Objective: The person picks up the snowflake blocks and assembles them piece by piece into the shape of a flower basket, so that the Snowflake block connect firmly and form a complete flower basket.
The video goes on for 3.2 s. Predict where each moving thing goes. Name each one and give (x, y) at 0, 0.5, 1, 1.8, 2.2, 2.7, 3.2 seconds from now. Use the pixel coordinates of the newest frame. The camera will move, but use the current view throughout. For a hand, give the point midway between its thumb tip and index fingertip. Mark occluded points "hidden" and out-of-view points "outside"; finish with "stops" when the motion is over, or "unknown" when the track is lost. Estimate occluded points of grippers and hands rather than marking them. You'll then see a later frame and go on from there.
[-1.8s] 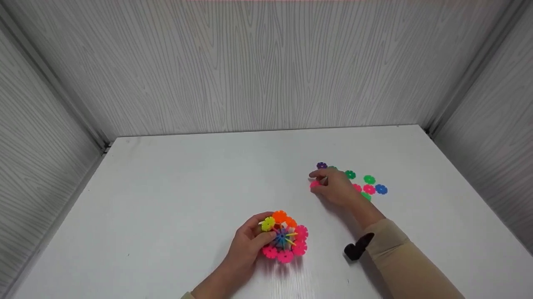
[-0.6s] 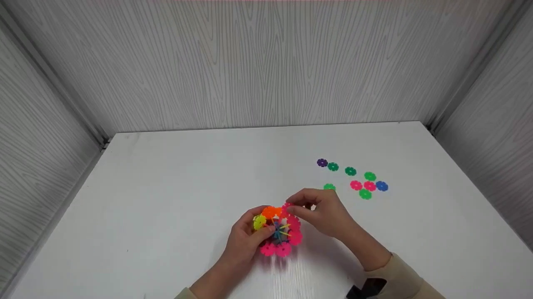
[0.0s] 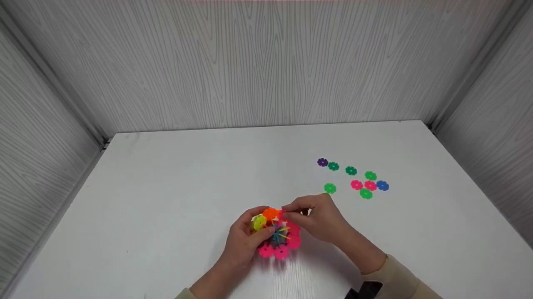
multicolored snowflake block basket: (277, 233) (276, 231) (279, 226) (275, 207) (244, 199) (226, 195) (225, 196)
pink snowflake block: (282, 213) (281, 211) (287, 207) (288, 194) (258, 188) (241, 184) (239, 183)
left hand: (269, 212) (268, 210) (267, 207) (264, 201) (231, 190) (213, 185) (205, 184)
right hand: (279, 208) (277, 206) (283, 203) (285, 192) (256, 188) (238, 182) (243, 180)

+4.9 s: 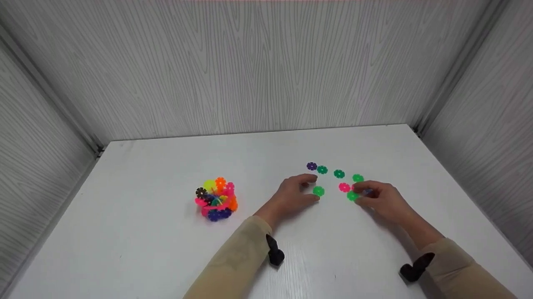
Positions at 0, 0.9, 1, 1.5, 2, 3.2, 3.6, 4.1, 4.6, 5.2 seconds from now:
light green snowflake block: (319, 191) (314, 196) (314, 196) (303, 205) (297, 205) (270, 221) (271, 226) (269, 235) (270, 236) (257, 230)
light green snowflake block: (352, 196) (350, 200) (348, 202) (338, 221) (337, 221) (281, 218) (281, 223) (279, 232) (279, 231) (268, 225)
left hand: (314, 183) (314, 189) (314, 190) (304, 200) (298, 202) (270, 216) (271, 222) (270, 233) (272, 232) (259, 225)
right hand: (351, 190) (349, 196) (348, 197) (337, 204) (332, 216) (280, 212) (280, 219) (276, 227) (276, 226) (336, 180)

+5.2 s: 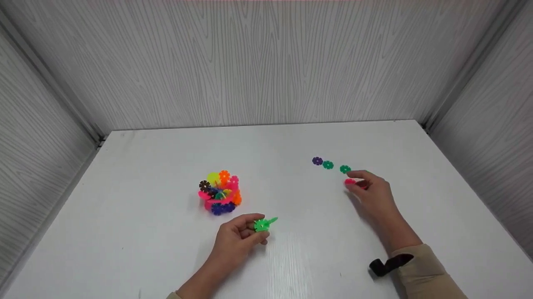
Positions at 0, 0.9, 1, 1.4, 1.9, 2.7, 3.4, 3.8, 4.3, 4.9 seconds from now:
light green snowflake block: (261, 225) (264, 226) (264, 226) (263, 226) (262, 227) (260, 224) (258, 226) (256, 227) (255, 232) (261, 243)
light green snowflake block: (272, 220) (276, 221) (275, 221) (275, 224) (274, 223) (271, 222) (268, 224) (266, 223) (265, 226) (267, 234)
pink snowflake block: (350, 182) (324, 198) (305, 207) (284, 219) (283, 220) (280, 218) (279, 219) (275, 216) (273, 220) (274, 224)
pink snowflake block: (363, 185) (363, 185) (363, 185) (363, 185) (363, 185) (361, 185) (334, 193) (290, 213) (282, 219) (283, 222)
right hand: (342, 176) (317, 193) (302, 199) (282, 213) (280, 214) (362, 175) (327, 192) (287, 209) (279, 217) (279, 219)

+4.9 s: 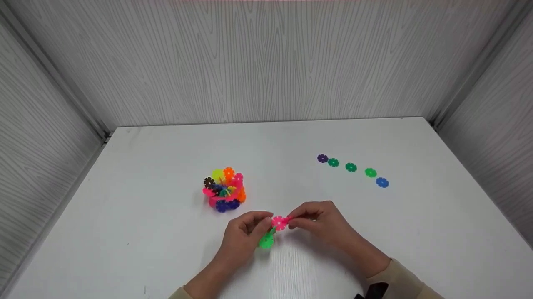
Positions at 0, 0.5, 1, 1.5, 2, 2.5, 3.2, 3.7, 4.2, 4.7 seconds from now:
light green snowflake block: (266, 241) (264, 246) (264, 245) (264, 245) (263, 245) (262, 246) (266, 247) (264, 248) (267, 255) (271, 275)
light green snowflake block: (272, 232) (270, 235) (269, 234) (269, 234) (268, 233) (267, 235) (269, 236) (268, 237) (270, 242) (270, 263)
pink snowflake block: (279, 223) (275, 225) (274, 224) (274, 224) (273, 224) (273, 225) (273, 224) (273, 227) (274, 231) (268, 249)
pink snowflake block: (288, 220) (285, 220) (284, 219) (284, 219) (284, 218) (283, 220) (282, 217) (282, 221) (281, 224) (274, 240)
blue snowflake block: (382, 183) (382, 183) (382, 183) (378, 185) (309, 203) (294, 215) (292, 212) (289, 216) (288, 218) (280, 231)
right hand: (284, 217) (316, 189) (379, 173) (370, 180) (306, 197) (289, 209) (288, 206) (286, 211) (287, 211) (287, 215)

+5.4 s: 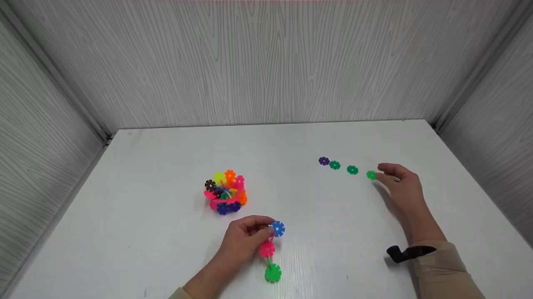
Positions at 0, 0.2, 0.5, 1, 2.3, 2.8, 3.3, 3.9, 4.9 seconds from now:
light green snowflake block: (273, 272) (274, 273) (274, 272) (280, 273) (280, 279) (279, 280) (280, 276) stops
light green snowflake block: (371, 175) (372, 174) (372, 180) (326, 198) (283, 228) (283, 230) (284, 225) (280, 225) (280, 224)
right hand: (373, 166) (369, 168) (365, 173) (321, 195) (281, 222) (280, 224) (284, 219) (311, 192) (348, 167)

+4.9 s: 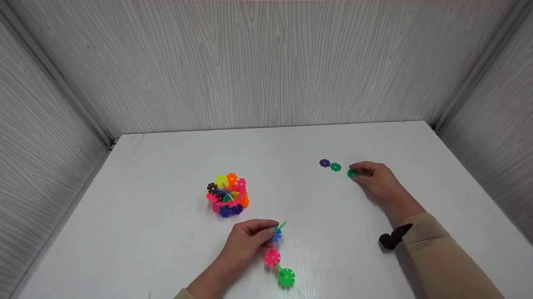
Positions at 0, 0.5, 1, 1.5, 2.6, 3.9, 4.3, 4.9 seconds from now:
light green snowflake block: (286, 278) (287, 277) (287, 279) (285, 281) (280, 284) (305, 296) (300, 293) (302, 289)
light green snowflake block: (279, 268) (279, 267) (279, 269) (278, 271) (275, 273) (294, 294) (289, 287) (291, 283)
pink snowflake block: (272, 257) (272, 257) (272, 258) (271, 260) (270, 261) (283, 287) (279, 280) (280, 277)
pink snowflake block: (273, 246) (273, 245) (274, 246) (274, 248) (272, 249) (279, 274) (275, 267) (276, 265)
blue snowflake block: (276, 236) (276, 235) (276, 237) (277, 238) (277, 240) (276, 261) (272, 255) (272, 253)
light green snowflake block: (281, 226) (281, 225) (282, 227) (283, 228) (284, 231) (280, 250) (276, 244) (275, 242)
dark green snowflake block: (352, 174) (347, 187) (305, 214) (296, 223) (293, 225) (286, 240) (281, 235) (280, 232)
right hand: (348, 169) (339, 185) (298, 208) (289, 218) (287, 219) (286, 227) (323, 184) (337, 160)

